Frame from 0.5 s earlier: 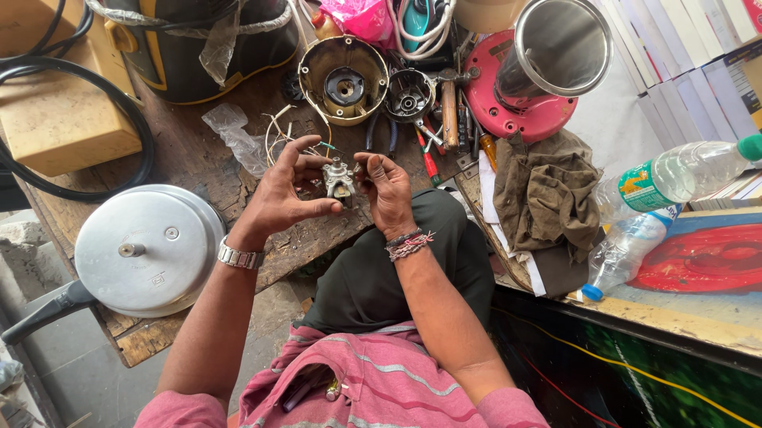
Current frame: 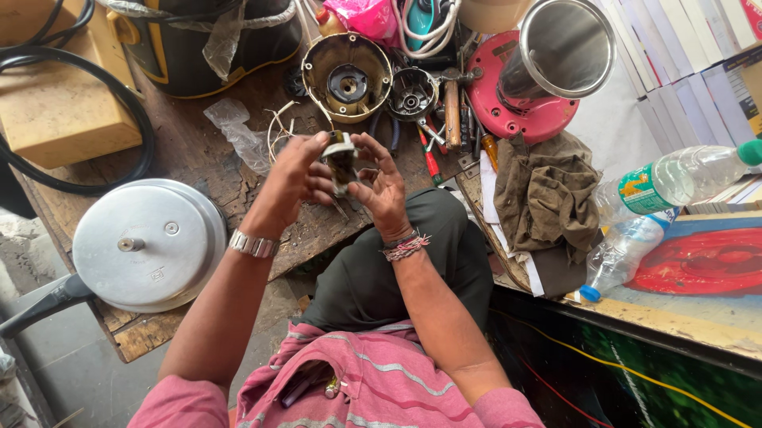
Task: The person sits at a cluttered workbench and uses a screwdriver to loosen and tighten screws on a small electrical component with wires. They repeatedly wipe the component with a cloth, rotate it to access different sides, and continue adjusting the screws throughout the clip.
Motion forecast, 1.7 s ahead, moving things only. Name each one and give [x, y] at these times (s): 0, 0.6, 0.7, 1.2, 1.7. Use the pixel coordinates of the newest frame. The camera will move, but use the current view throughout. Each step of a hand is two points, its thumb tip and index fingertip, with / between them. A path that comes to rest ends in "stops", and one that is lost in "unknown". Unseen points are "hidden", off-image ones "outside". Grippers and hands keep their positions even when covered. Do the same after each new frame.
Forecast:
metal motor end bracket: [341, 163] [384, 152] [386, 152] [376, 153] [376, 153]
left hand: [323, 140]/[323, 144] [263, 156]/[245, 144] [262, 176]/[248, 169] [268, 187]/[263, 183] [268, 164]/[268, 160]
right hand: [348, 187]/[361, 139] [375, 164]/[393, 142] [375, 163]/[396, 140] [375, 167]/[389, 143] [377, 163]/[390, 140]

